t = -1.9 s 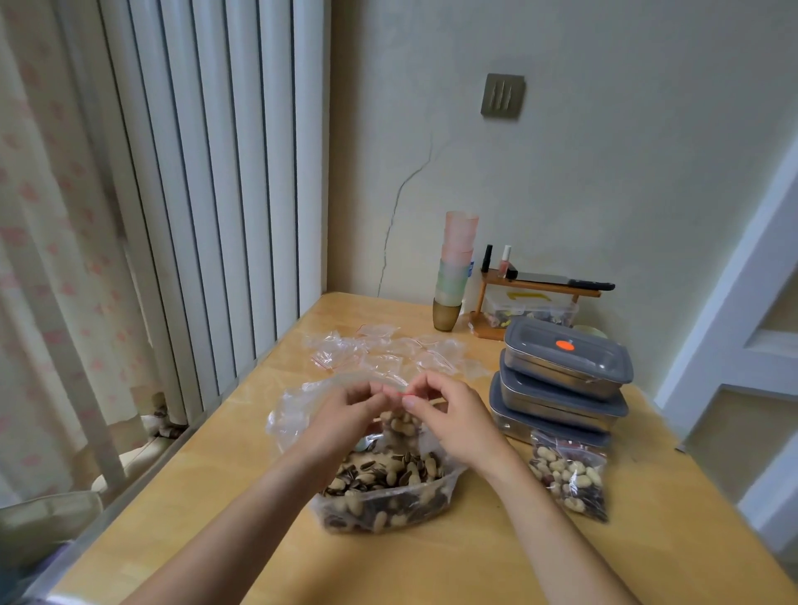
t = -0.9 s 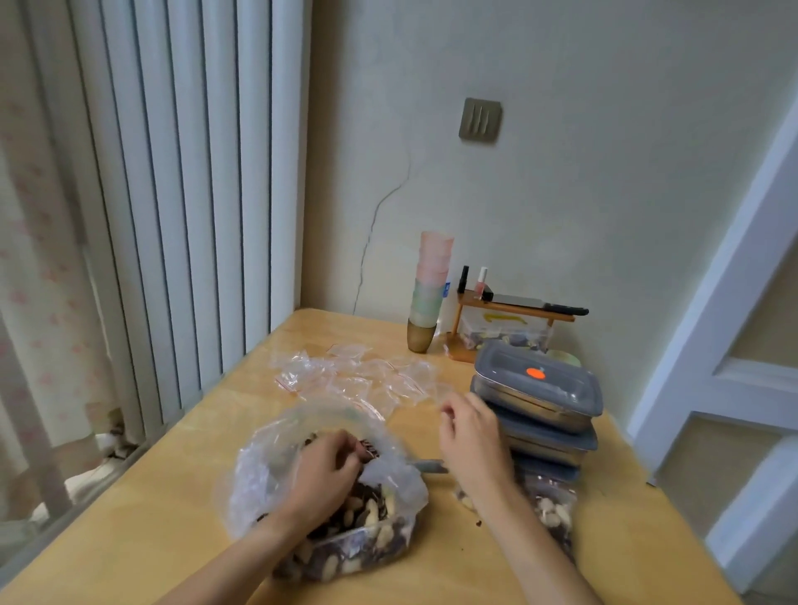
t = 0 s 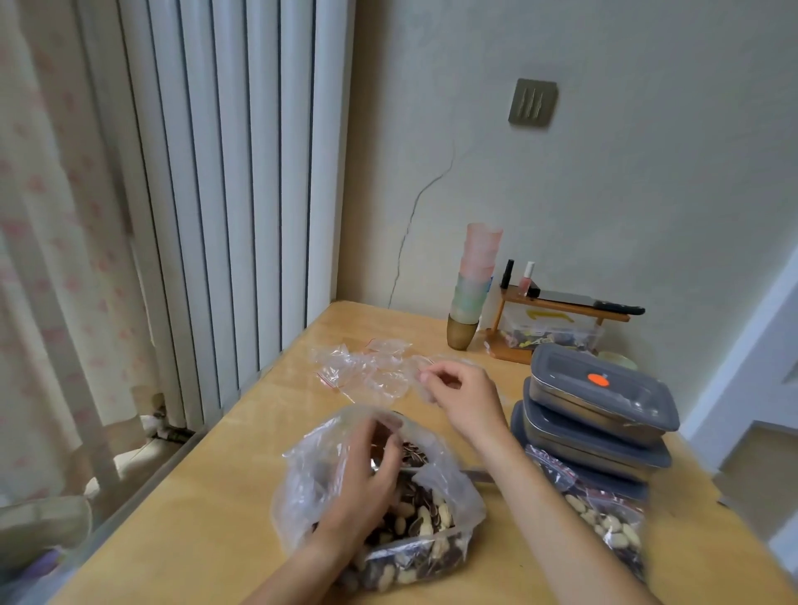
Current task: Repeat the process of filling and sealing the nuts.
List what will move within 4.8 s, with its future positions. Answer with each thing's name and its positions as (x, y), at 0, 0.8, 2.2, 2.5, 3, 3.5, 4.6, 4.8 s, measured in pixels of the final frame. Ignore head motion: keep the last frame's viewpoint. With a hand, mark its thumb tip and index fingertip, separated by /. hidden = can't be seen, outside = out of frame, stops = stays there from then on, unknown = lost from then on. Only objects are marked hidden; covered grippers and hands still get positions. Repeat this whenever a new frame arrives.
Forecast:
metal spoon: (471, 474) hidden (431, 472) (436, 467) (429, 413) (426, 403) (427, 415) (428, 418)
small clear zip bag: (418, 378) (405, 438) (371, 465) (374, 464) (371, 460) (358, 443) (346, 441) (345, 438)
left hand: (397, 436)/(403, 430) (442, 463)/(410, 436) (380, 468)/(371, 459) (379, 461)/(368, 453) (378, 459)/(368, 447) (366, 443)/(357, 431) (361, 428)/(348, 427) (363, 426)/(350, 416)
right hand: (423, 376)/(416, 378) (421, 428)/(418, 419) (488, 453)/(473, 453) (484, 483)/(482, 480) (434, 400)/(428, 397) (427, 388)/(422, 396) (428, 406)/(414, 423) (430, 405)/(417, 423)

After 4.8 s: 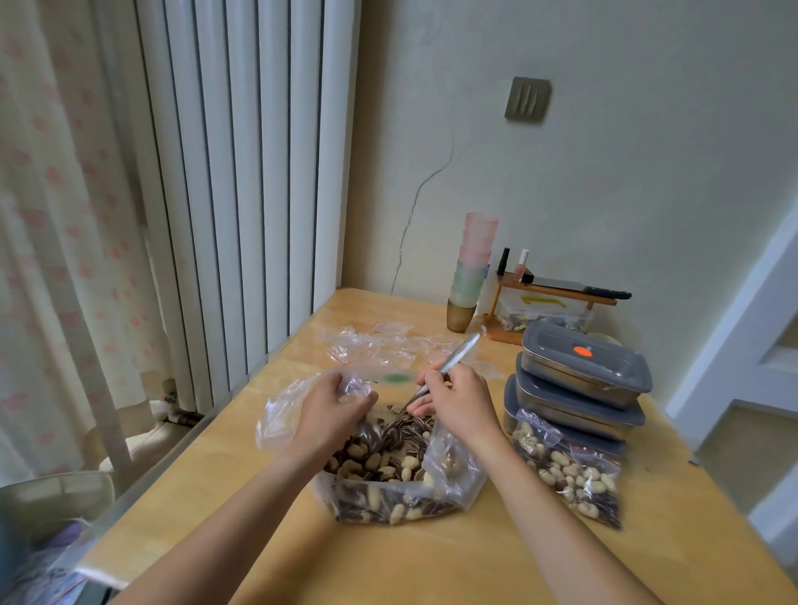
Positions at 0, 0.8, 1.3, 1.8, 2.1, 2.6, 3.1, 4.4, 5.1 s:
metal spoon: (431, 380) (467, 372) (480, 372) (439, 340) (428, 334) (408, 339) (397, 338) (441, 381) (480, 365)
small clear zip bag: (358, 399) (372, 400) (375, 410) (387, 412) (391, 414) (388, 412) (380, 407) (375, 409) (381, 412)
left hand: (374, 389)/(362, 381) (376, 405)/(374, 389) (369, 416)/(370, 403) (405, 428)/(385, 400) (418, 430)/(388, 404) (424, 422)/(386, 404) (417, 413)/(382, 396) (408, 410)/(373, 392) (402, 420)/(378, 391)
right hand: (433, 370)/(421, 385) (486, 347)/(471, 359) (507, 354)/(492, 359) (435, 331)/(432, 349) (422, 329)/(420, 339) (402, 327)/(405, 336) (397, 318)/(400, 325) (446, 365)/(437, 382) (503, 333)/(488, 347)

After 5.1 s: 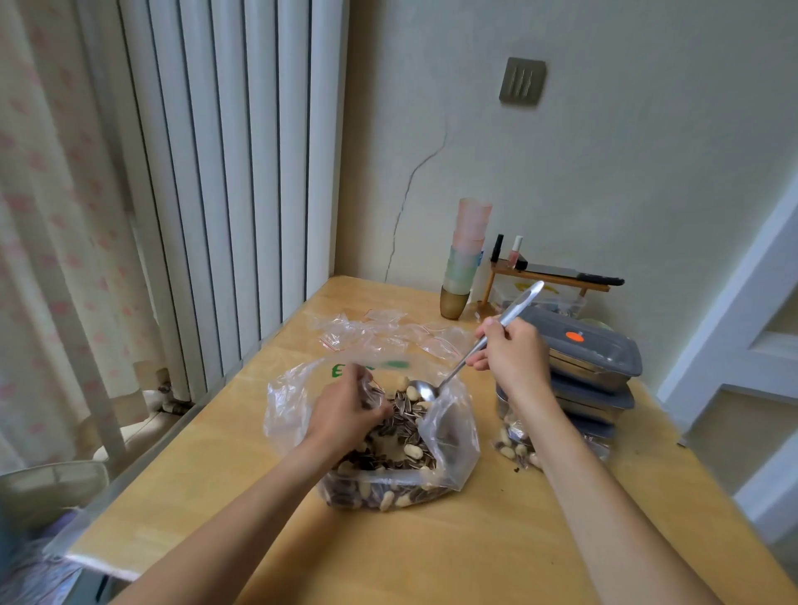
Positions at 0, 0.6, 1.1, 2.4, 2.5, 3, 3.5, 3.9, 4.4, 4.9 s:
metal spoon: (471, 351) (446, 335) (439, 317) (417, 329) (414, 331) (441, 356) (438, 371) (410, 371) (447, 359) (468, 335)
small clear zip bag: (373, 398) (392, 411) (387, 399) (377, 391) (378, 393) (364, 376) (356, 378) (349, 379) (350, 378) (375, 394)
left hand: (393, 405)/(369, 377) (410, 433)/(397, 390) (416, 406)/(385, 382) (412, 392)/(381, 374) (415, 397)/(379, 374) (396, 376)/(364, 357) (369, 378)/(355, 368) (359, 381)/(343, 371) (362, 380)/(346, 367) (389, 404)/(375, 376)
right hand: (495, 318)/(480, 333) (452, 304)/(446, 326) (444, 294)/(437, 316) (425, 304)/(421, 312) (419, 310)/(414, 318) (443, 318)/(442, 338) (435, 337)/(440, 362) (414, 346)/(412, 372) (457, 333)/(444, 350) (493, 306)/(476, 320)

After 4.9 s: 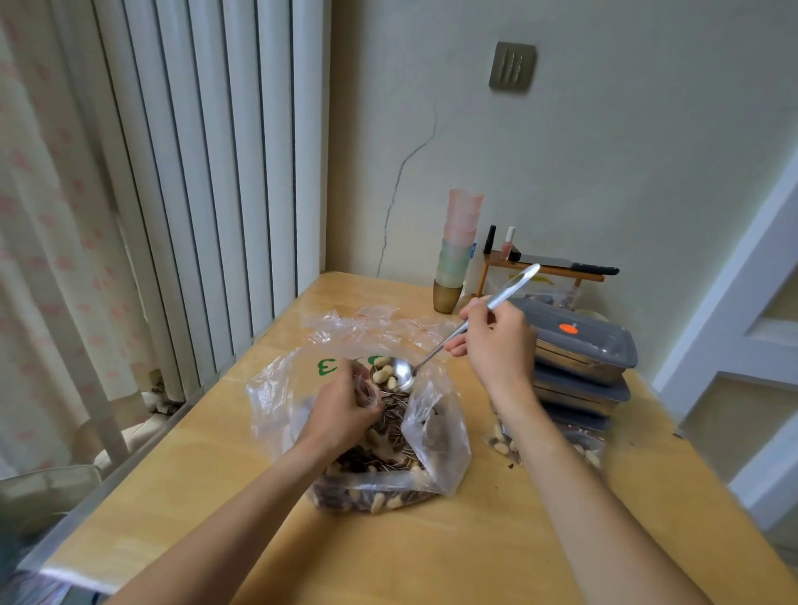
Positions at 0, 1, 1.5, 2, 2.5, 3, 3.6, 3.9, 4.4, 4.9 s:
metal spoon: (458, 331) (399, 327) (384, 339) (411, 331) (426, 388) (461, 411) stops
small clear zip bag: (365, 393) (369, 388) (362, 395) (362, 393) (363, 387) (378, 394) (370, 417) (380, 420) (377, 430) (400, 402)
left hand: (380, 402)/(364, 374) (390, 394)/(372, 376) (391, 388)/(369, 372) (388, 397)/(365, 377) (371, 394)/(365, 380) (387, 418)/(380, 375) (376, 402)/(364, 389) (371, 392)/(374, 396) (369, 395)/(375, 401) (370, 376)/(384, 390)
right hand: (483, 300)/(465, 314) (409, 302)/(408, 308) (392, 314)/(392, 321) (438, 304)/(427, 315) (440, 369)/(432, 388) (418, 383)/(428, 400) (390, 389)/(390, 390) (395, 388)/(400, 385) (398, 397)/(397, 405) (423, 372)/(422, 381)

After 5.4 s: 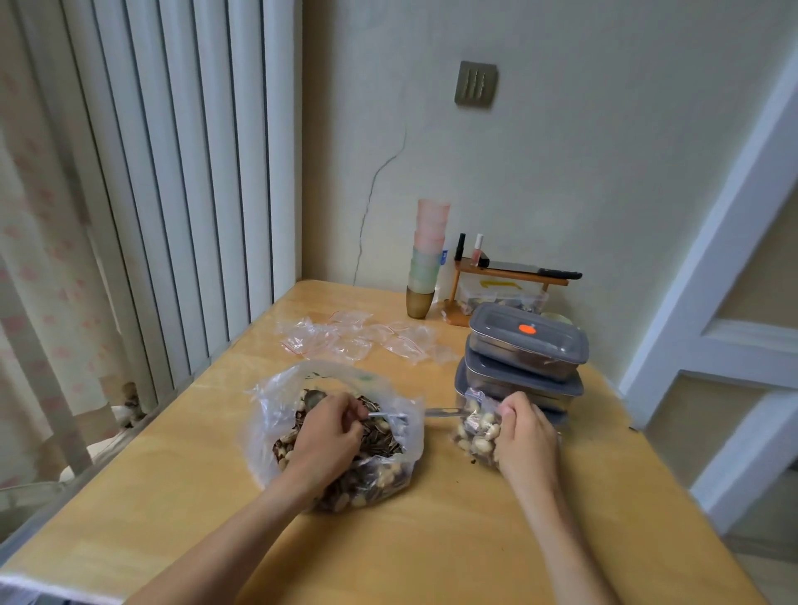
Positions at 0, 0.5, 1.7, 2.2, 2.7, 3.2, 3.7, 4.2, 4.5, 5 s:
small clear zip bag: hidden (312, 341) (288, 342) (314, 335) (329, 392) (337, 408) (333, 403) (315, 414) stops
left hand: (352, 425)/(367, 421) (316, 406)/(328, 403) (331, 429)/(332, 426) (340, 408)/(349, 405) (359, 432)/(335, 365) (350, 439)/(352, 385) (347, 427)/(338, 378) (341, 436)/(339, 396) (334, 436)/(329, 380) (325, 435)/(330, 379)
right hand: (513, 413)/(505, 420) (489, 407)/(484, 408) (307, 356)/(303, 362) (366, 346)/(356, 348) (346, 414)/(344, 421) (347, 416)/(356, 430) (343, 413)/(345, 412) (314, 438)/(319, 447) (318, 436)/(317, 436) (318, 439)/(318, 434)

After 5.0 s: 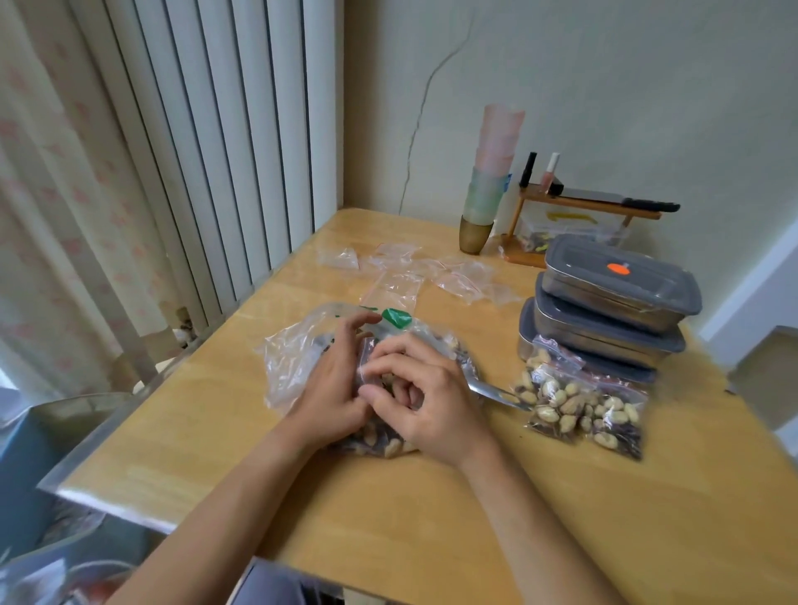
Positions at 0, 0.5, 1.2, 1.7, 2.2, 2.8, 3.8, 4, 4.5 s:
metal spoon: (479, 388) (479, 388) (430, 367) (443, 326) (402, 284) (377, 295) (407, 296) (415, 287) (412, 250)
small clear zip bag: (368, 355) (372, 372) (369, 359) (357, 348) (337, 325) (323, 306) (315, 298) (315, 323) (346, 322)
left hand: (376, 379)/(382, 318) (388, 380)/(385, 367) (402, 370)/(380, 349) (385, 354)/(369, 335) (352, 324)/(334, 306) (336, 308)/(323, 286) (339, 304)/(327, 279) (334, 330)/(325, 299) (369, 343)/(349, 297)
right hand: (370, 383)/(368, 377) (379, 378)/(372, 362) (463, 380)/(455, 366) (494, 314)/(501, 299) (420, 231)/(423, 262) (395, 250)/(390, 275) (447, 268)/(427, 279) (479, 244)/(459, 254) (447, 192)/(434, 224)

